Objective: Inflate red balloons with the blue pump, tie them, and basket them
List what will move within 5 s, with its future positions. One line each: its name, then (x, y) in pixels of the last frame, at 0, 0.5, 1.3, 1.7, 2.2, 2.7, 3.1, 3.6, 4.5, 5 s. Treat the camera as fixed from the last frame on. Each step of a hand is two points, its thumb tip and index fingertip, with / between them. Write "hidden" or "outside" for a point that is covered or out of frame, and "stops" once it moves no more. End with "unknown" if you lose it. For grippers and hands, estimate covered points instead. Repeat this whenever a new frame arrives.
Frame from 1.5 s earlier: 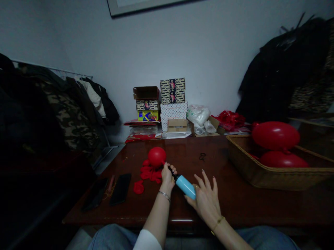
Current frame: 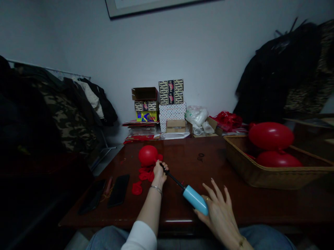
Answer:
red balloon: (148, 156) (156, 157) (151, 156) (154, 158) (155, 156) (151, 153) (155, 155) (152, 157) (152, 158) (145, 157)
blue hand pump: (193, 197) (184, 188) (194, 198) (186, 191) (183, 189) (193, 198) (183, 186) (185, 192) (179, 186) (191, 199)
left hand: (160, 159)/(160, 163) (166, 163)/(167, 167) (162, 160)/(162, 164) (166, 164)/(167, 167) (164, 163)/(165, 166) (160, 158)/(160, 162) (166, 161)/(166, 165) (163, 161)/(163, 165) (165, 164)/(166, 167) (159, 161)/(159, 164)
right hand: (198, 208)/(200, 198) (188, 196)/(192, 190) (200, 210)/(202, 201) (189, 199)/(193, 193) (187, 199)/(191, 192) (198, 210)/(201, 201) (186, 195)/(189, 189) (189, 203)/(193, 195) (182, 194)/(186, 188) (196, 211)/(199, 202)

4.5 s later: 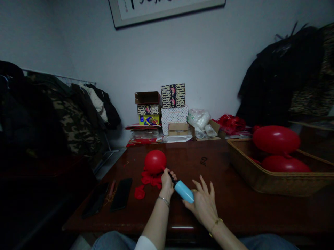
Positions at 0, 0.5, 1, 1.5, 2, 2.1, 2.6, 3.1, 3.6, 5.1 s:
red balloon: (156, 162) (149, 161) (157, 159) (159, 159) (156, 158) (154, 159) (155, 161) (149, 160) (156, 159) (155, 161)
blue hand pump: (183, 190) (195, 205) (186, 192) (189, 195) (198, 204) (194, 200) (186, 191) (197, 203) (185, 188) (185, 191)
left hand: (168, 168)/(169, 171) (162, 165)/(163, 168) (169, 166)/(169, 170) (167, 166)/(168, 170) (164, 163)/(165, 167) (165, 164)/(167, 168) (168, 164)/(170, 170) (162, 162)/(164, 167) (168, 164)/(170, 169) (166, 164)/(168, 169)
right hand: (185, 199)/(190, 193) (200, 217)/(203, 207) (189, 200)/(193, 195) (192, 205)/(196, 198) (202, 216)/(206, 207) (199, 211)/(202, 203) (189, 200)/(193, 194) (202, 215)/(204, 206) (188, 197)/(192, 191) (188, 201)/(192, 194)

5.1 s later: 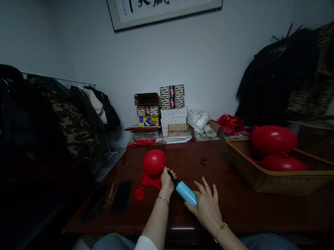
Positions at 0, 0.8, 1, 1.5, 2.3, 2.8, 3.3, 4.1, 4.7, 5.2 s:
red balloon: (155, 162) (155, 159) (157, 157) (153, 158) (156, 158) (151, 157) (153, 158) (152, 156) (153, 159) (152, 160)
blue hand pump: (185, 192) (189, 194) (184, 188) (191, 198) (184, 190) (195, 203) (188, 195) (194, 202) (185, 193) (189, 197)
right hand: (188, 202)/(192, 194) (192, 204)/(196, 197) (187, 196)/(191, 191) (196, 209)/(199, 200) (187, 199)/(191, 193) (200, 216)/(202, 206) (191, 203)/(194, 197) (199, 215)/(201, 204) (188, 202)/(192, 195) (193, 209)/(196, 200)

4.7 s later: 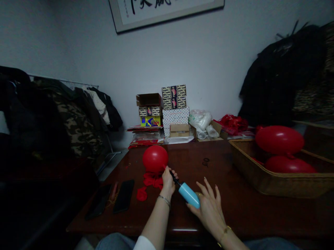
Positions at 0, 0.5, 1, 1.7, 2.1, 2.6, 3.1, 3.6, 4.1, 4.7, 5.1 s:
blue hand pump: (187, 194) (191, 198) (196, 205) (189, 197) (199, 206) (187, 193) (188, 195) (197, 203) (183, 189) (197, 203) (188, 192)
left hand: (168, 165)/(170, 170) (166, 164)/(167, 169) (165, 165)/(167, 170) (168, 166)/(170, 172) (165, 163)/(167, 168) (169, 166)/(171, 171) (167, 164)/(169, 169) (164, 163)/(165, 167) (168, 165)/(170, 170) (162, 161)/(164, 166) (167, 163)/(168, 168)
right hand: (190, 203)/(194, 196) (196, 210)/(199, 201) (200, 216)/(203, 207) (193, 207)/(196, 199) (203, 219)/(206, 209) (191, 202)/(194, 196) (192, 205)/(195, 197) (201, 215)/(204, 206) (187, 198)/(190, 192) (202, 216)/(204, 205) (191, 201)/(195, 195)

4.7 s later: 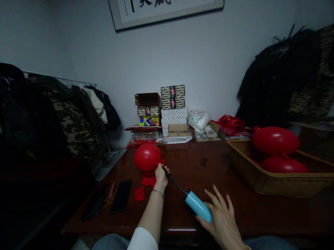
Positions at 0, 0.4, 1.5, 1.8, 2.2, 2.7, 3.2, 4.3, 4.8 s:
red balloon: (147, 157) (153, 157) (149, 153) (155, 156) (152, 156) (147, 153) (154, 154) (152, 155) (153, 157)
blue hand pump: (195, 203) (186, 192) (191, 201) (182, 187) (181, 190) (192, 202) (182, 186) (188, 195) (180, 189)
left hand: (161, 161)/(162, 166) (165, 163)/(167, 168) (161, 159)/(162, 164) (167, 163)/(169, 167) (165, 163)/(167, 167) (160, 160)/(161, 164) (167, 161)/(168, 165) (165, 162)/(167, 166) (165, 162)/(166, 168)
right hand: (200, 216)/(202, 205) (189, 202)/(193, 196) (195, 212)/(198, 204) (185, 196)/(189, 192) (184, 198)/(188, 192) (198, 216)/(200, 206) (184, 194)/(188, 189) (192, 204)/(195, 198) (183, 197)/(188, 191)

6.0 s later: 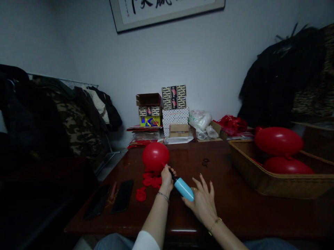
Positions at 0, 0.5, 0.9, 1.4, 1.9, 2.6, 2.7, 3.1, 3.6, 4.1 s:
red balloon: (156, 157) (150, 154) (156, 156) (155, 155) (147, 156) (155, 157) (155, 158) (149, 152) (156, 156) (155, 154)
blue hand pump: (183, 188) (196, 202) (188, 193) (184, 189) (194, 202) (184, 188) (184, 189) (195, 200) (183, 185) (188, 193)
left hand: (168, 163)/(169, 168) (164, 159)/(166, 164) (167, 162)/(169, 166) (168, 161)/(169, 167) (162, 158)/(164, 163) (168, 162)/(170, 167) (167, 161)/(169, 167) (162, 157)/(164, 162) (168, 159)/(170, 165) (167, 159)/(170, 164)
right hand: (185, 196)/(189, 191) (200, 214)/(203, 205) (192, 201)/(195, 196) (188, 198)/(192, 192) (199, 213)/(202, 206) (186, 196)/(190, 191) (187, 198)/(191, 192) (200, 212)/(202, 204) (185, 193)/(190, 190) (192, 201)/(195, 195)

